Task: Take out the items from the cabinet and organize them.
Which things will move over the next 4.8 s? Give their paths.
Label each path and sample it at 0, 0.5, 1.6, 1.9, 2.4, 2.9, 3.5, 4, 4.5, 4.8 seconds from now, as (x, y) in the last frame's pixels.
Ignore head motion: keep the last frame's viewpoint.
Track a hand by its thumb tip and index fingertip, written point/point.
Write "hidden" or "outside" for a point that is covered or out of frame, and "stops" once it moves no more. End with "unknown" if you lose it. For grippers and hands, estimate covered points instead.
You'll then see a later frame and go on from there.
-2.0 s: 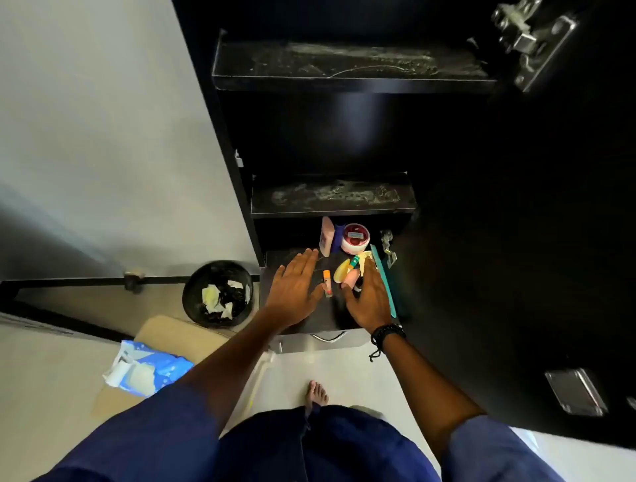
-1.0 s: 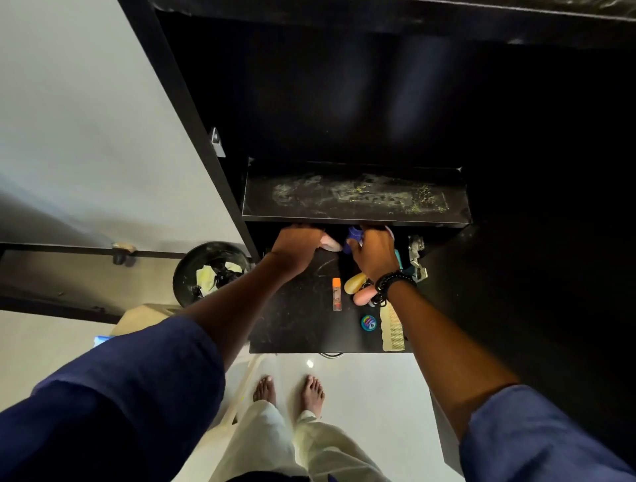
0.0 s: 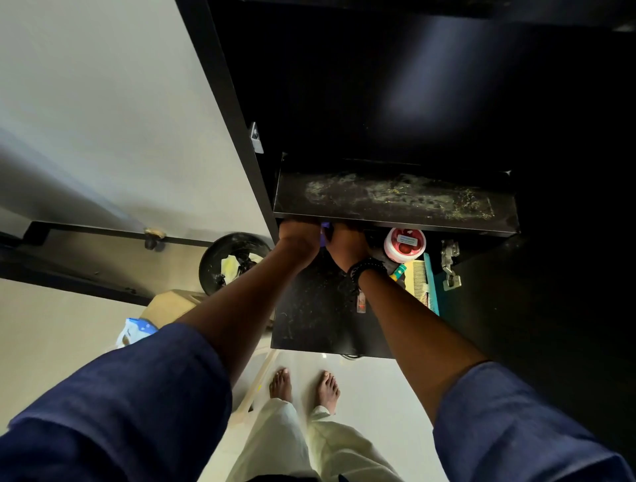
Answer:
dusty pink bottle: (319, 230) (300, 224) stops
round jar with red lid: (404, 244) (405, 241) (318, 281) (305, 290) (314, 292) (299, 297) (294, 299) stops
yellow tube: (377, 289) (377, 289) (377, 289) (377, 289) (364, 322) (360, 314) (323, 266) (304, 235) (302, 236) (297, 239)
small orange-capped stick: (362, 301) (362, 301) (362, 301) (362, 301) (362, 301) (362, 301) (362, 301) (335, 291) (319, 280) (316, 280)
left hand: (317, 226)/(314, 218) (318, 262)/(320, 217) (305, 286)/(301, 288) (298, 287)/(293, 285) (325, 316)/(323, 266) (313, 315)/(302, 269) (315, 273)/(316, 253) (296, 256)/(304, 248) (292, 252)/(304, 246) (288, 261)/(307, 240)
right hand: (326, 227)/(327, 224) (377, 248)/(392, 242) (308, 303)/(325, 260) (306, 310)/(316, 266) (353, 294)/(357, 281) (341, 287)/(352, 276) (337, 254)/(334, 257) (325, 288)/(339, 284) (329, 292)/(319, 285) (331, 293)/(319, 280)

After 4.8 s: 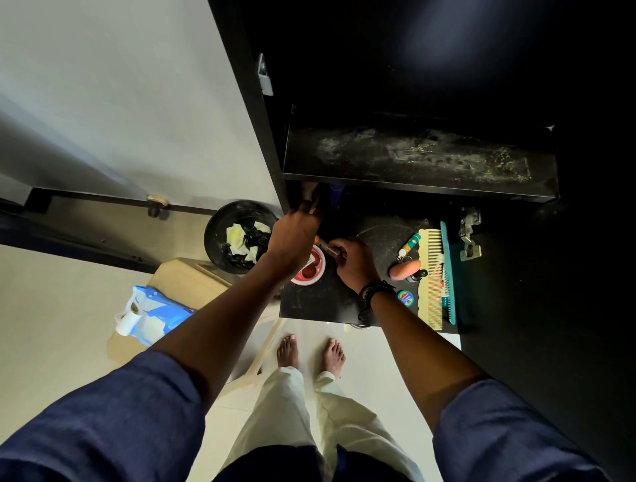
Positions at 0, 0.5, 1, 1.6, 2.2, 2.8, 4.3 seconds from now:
yellow tube: (307, 206) (309, 221) stops
peach tube: (405, 269) (398, 269) (390, 269) (324, 291) (298, 303) (292, 300) hidden
left hand: (297, 229)/(318, 207) (329, 257)/(342, 230) (350, 284)/(358, 253) (334, 298)/(321, 275) (304, 309)/(303, 291) (299, 303)/(291, 282) (334, 299)/(336, 261)
right hand: (342, 262)/(329, 249) (391, 258)/(402, 239) (394, 275)/(397, 260) (397, 304)/(397, 287) (387, 309)/(389, 285) (378, 312)/(384, 286) (401, 273)/(405, 265)

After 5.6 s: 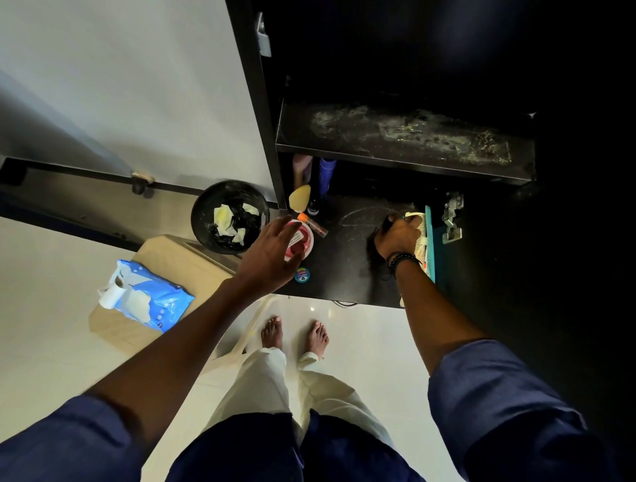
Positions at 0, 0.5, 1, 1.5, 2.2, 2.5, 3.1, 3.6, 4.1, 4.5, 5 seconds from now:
green and orange keychain: hidden (348, 240) (319, 258) (325, 257) (336, 254) stops
cream comb: (420, 248) (420, 248) (420, 248) (429, 263) (415, 252) (355, 250) (334, 250) (347, 248) stops
teal comb: (430, 246) (430, 246) (430, 246) (430, 246) (430, 246) (430, 246) (430, 246) (431, 244) (425, 229) (342, 247) (346, 246)
pair of small toothpaste tubes: (428, 270) (428, 270) (428, 270) (428, 270) (428, 270) (428, 270) (428, 270) (428, 270) (428, 270) (428, 270) (411, 259)
left hand: (301, 251)/(298, 220) (300, 264)/(295, 228) (300, 270)/(296, 233) (351, 281)/(354, 249) (350, 287)/(351, 263) (338, 286)/(337, 264) (323, 288)/(326, 264) (332, 292)/(334, 265) (335, 292)/(334, 263) (324, 287)/(326, 264) (331, 288)/(331, 260)
right hand: (379, 231)/(392, 225) (340, 253)/(340, 241) (316, 265)/(321, 256) (407, 286)/(431, 279) (407, 277)/(414, 277) (347, 279)/(347, 277) (374, 267)/(385, 264) (417, 283)/(436, 274) (427, 259)/(432, 256) (345, 264)/(342, 265) (399, 268)/(425, 266)

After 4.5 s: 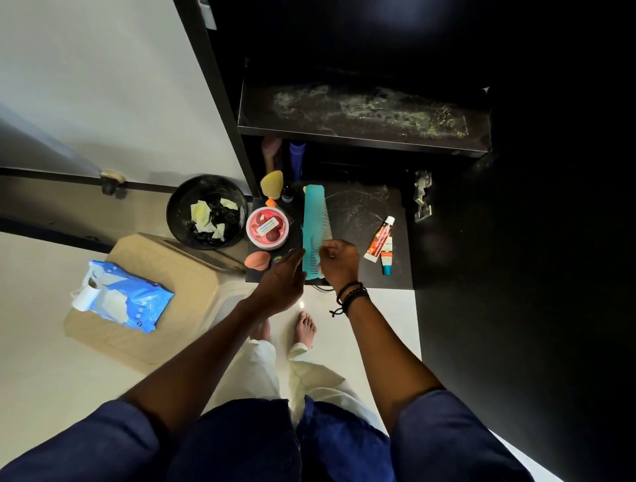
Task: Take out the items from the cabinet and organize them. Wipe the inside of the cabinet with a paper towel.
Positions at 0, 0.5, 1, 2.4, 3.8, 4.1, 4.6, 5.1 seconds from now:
teal comb: (316, 231) (321, 229) (321, 229) (312, 205) (321, 234) stops
pair of small toothpaste tubes: (382, 242) (382, 235) (343, 221) (287, 230) hidden (300, 226) stops
white paper towel: hidden hidden hidden hidden (98, 303) (80, 311) (126, 280) (242, 253)
left hand: (302, 271)/(302, 249) (308, 272)/(307, 245) (311, 248)/(314, 235) (240, 259)/(232, 240) (105, 350)/(98, 329) (80, 332)/(76, 322) (122, 279)/(128, 283) (235, 256)/(233, 251)
right hand: (321, 248)/(318, 249) (375, 248)/(400, 245) (331, 239)/(337, 248) (273, 237)/(282, 224) (108, 314)/(109, 306) (90, 311)/(91, 303) (143, 276)/(138, 262) (247, 257)/(244, 247)

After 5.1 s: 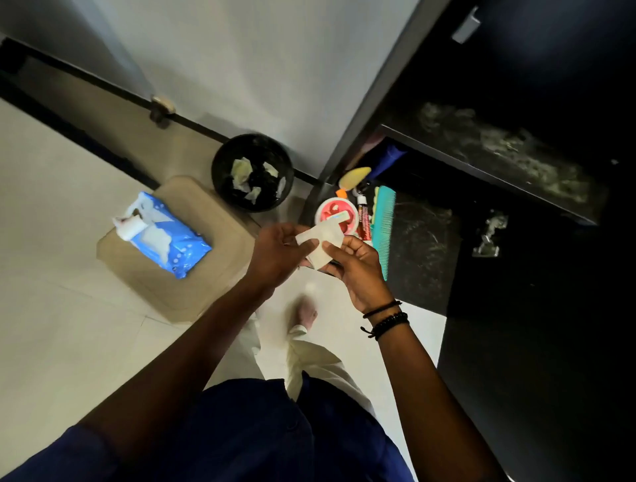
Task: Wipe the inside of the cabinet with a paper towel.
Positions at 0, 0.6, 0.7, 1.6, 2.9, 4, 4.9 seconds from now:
white paper towel: (322, 241) (444, 244) (426, 246) (454, 209) (442, 223) (429, 256) (411, 284)
left hand: (316, 242)/(313, 236) (398, 244)/(404, 219) (406, 242)/(416, 211) (409, 213)/(482, 168) (410, 218)/(479, 168) (406, 214)/(478, 167) (415, 205)/(480, 168)
right hand: (326, 246)/(324, 236) (442, 252)/(446, 243) (423, 256)/(428, 244) (429, 218)/(450, 210) (423, 235)/(433, 224) (408, 266)/(425, 253) (401, 300)/(404, 283)

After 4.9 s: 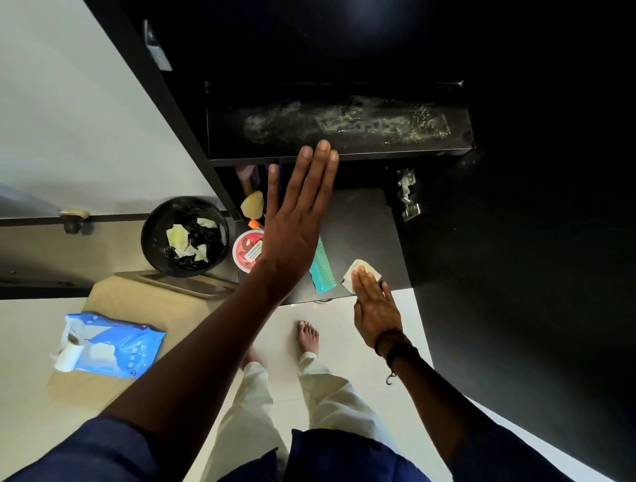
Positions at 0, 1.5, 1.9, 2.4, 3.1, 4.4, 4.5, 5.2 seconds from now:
white paper towel: (361, 275) (378, 181) (362, 180) (335, 181) (382, 223) (345, 178) (337, 179) (381, 265)
left hand: (304, 210)/(328, 152) (310, 205)/(329, 153) (307, 202)/(330, 153) (307, 202)/(330, 155) (304, 212)/(327, 153) (307, 206)/(327, 151) (305, 206)/(326, 152) (329, 281)/(349, 244)
right hand: (356, 296)/(355, 277) (357, 199)/(377, 180) (344, 194)/(352, 182) (323, 204)/(324, 187) (373, 245)/(385, 231) (333, 193)/(337, 175) (326, 200)/(326, 178) (380, 289)/(377, 265)

